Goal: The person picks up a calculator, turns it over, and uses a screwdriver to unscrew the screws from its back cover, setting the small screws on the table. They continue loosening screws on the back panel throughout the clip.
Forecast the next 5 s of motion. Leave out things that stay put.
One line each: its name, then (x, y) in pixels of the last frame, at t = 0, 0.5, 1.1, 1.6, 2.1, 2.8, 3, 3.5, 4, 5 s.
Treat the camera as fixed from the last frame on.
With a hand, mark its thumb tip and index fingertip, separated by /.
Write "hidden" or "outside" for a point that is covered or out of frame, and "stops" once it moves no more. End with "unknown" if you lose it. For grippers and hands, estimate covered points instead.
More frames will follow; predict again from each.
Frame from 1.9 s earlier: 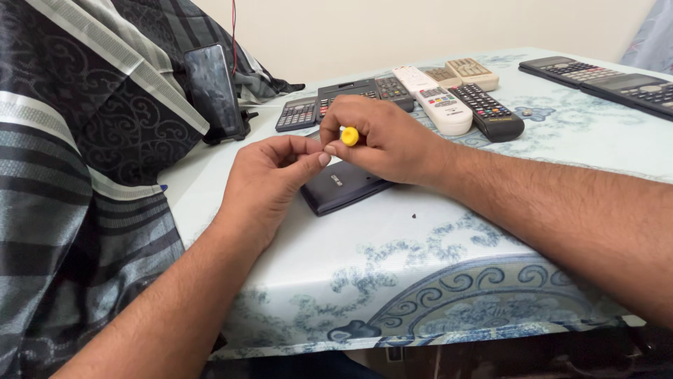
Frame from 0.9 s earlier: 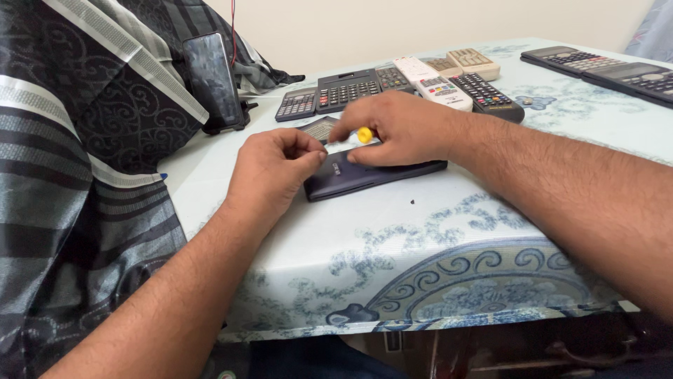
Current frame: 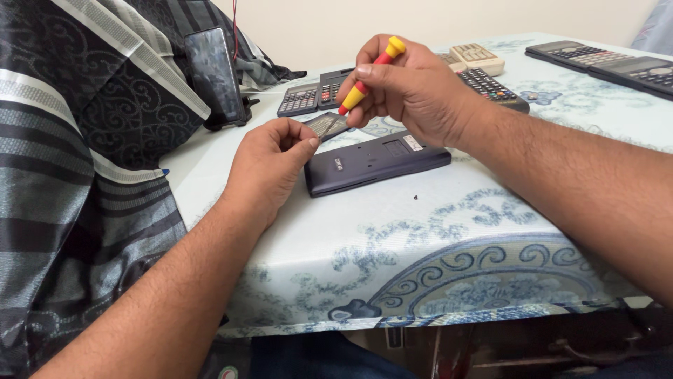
red and yellow screwdriver: (359, 91) (359, 90) (360, 88) (347, 90) (306, 79) (304, 95) (303, 96) (292, 101) (303, 101) (298, 106)
dark blue calculator: (376, 162) (376, 162) (376, 162) (376, 162) (376, 162) (376, 162) (376, 162) (376, 162) (376, 162) (358, 160)
left hand: (316, 142)/(315, 145) (320, 145)/(319, 146) (323, 152)/(322, 153) (321, 152)/(321, 152) (308, 140)/(309, 140) (298, 148)/(300, 148) (298, 149)/(302, 152) (293, 148)/(298, 152) (299, 187)/(310, 147) (345, 198)/(312, 155)
right hand: (361, 66)/(363, 70) (364, 64)/(366, 71) (355, 74)/(359, 64) (348, 86)/(345, 32) (305, 66)/(284, 18) (307, 85)/(291, 27) (304, 87)/(286, 31) (286, 102)/(267, 50) (292, 82)/(285, 47) (284, 82)/(265, 50)

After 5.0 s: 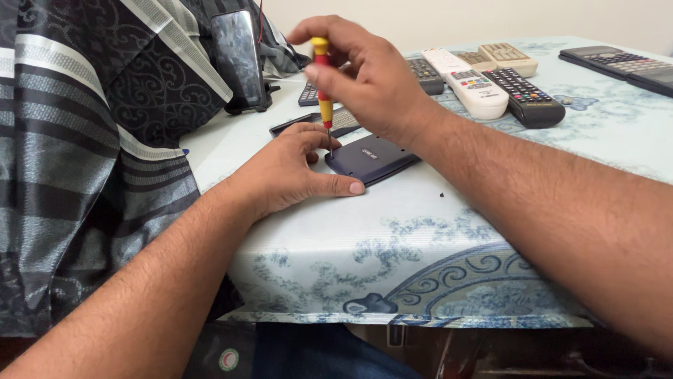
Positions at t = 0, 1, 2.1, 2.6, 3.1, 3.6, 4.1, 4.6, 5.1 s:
left hand: (364, 193)/(334, 147) (363, 175)/(333, 149) (364, 186)/(334, 145) (366, 189)/(334, 148) (367, 187)/(332, 151) (366, 188)/(330, 153) (364, 187)/(325, 153) (365, 186)/(325, 155) (365, 186)/(319, 154)
right hand: (313, 72)/(296, 38) (321, 76)/(310, 34) (311, 90)/(307, 36) (317, 95)/(305, 40) (312, 93)/(302, 42) (303, 92)/(283, 49) (311, 84)/(292, 32) (317, 83)/(298, 29) (309, 83)/(289, 32)

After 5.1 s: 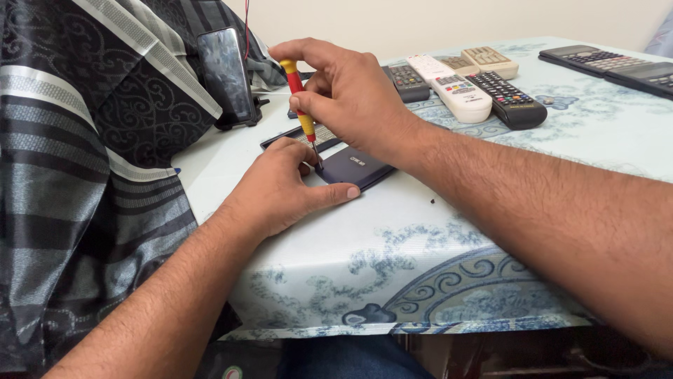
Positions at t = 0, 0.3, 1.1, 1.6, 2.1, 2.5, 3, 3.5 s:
red and yellow screwdriver: (303, 114) (308, 114) (375, 74) (370, 93) (369, 95) (370, 95) (371, 93) (366, 92)
dark blue calculator: (362, 166) (359, 166) (381, 151) (381, 152) (381, 152) (376, 147) stops
left hand: (357, 196)/(310, 166) (354, 194)/(311, 162) (347, 188)/(317, 155) (338, 187)/(319, 152) (338, 185)/(320, 149) (344, 179)/(338, 140) (437, 220)/(437, 183) (443, 236)/(441, 180)
right hand: (295, 97)/(272, 48) (300, 95)/(292, 52) (370, 40)/(364, 18) (362, 59)/(354, 40) (358, 62)/(352, 42) (360, 61)/(354, 37) (366, 60)/(362, 38) (358, 59)/(355, 32)

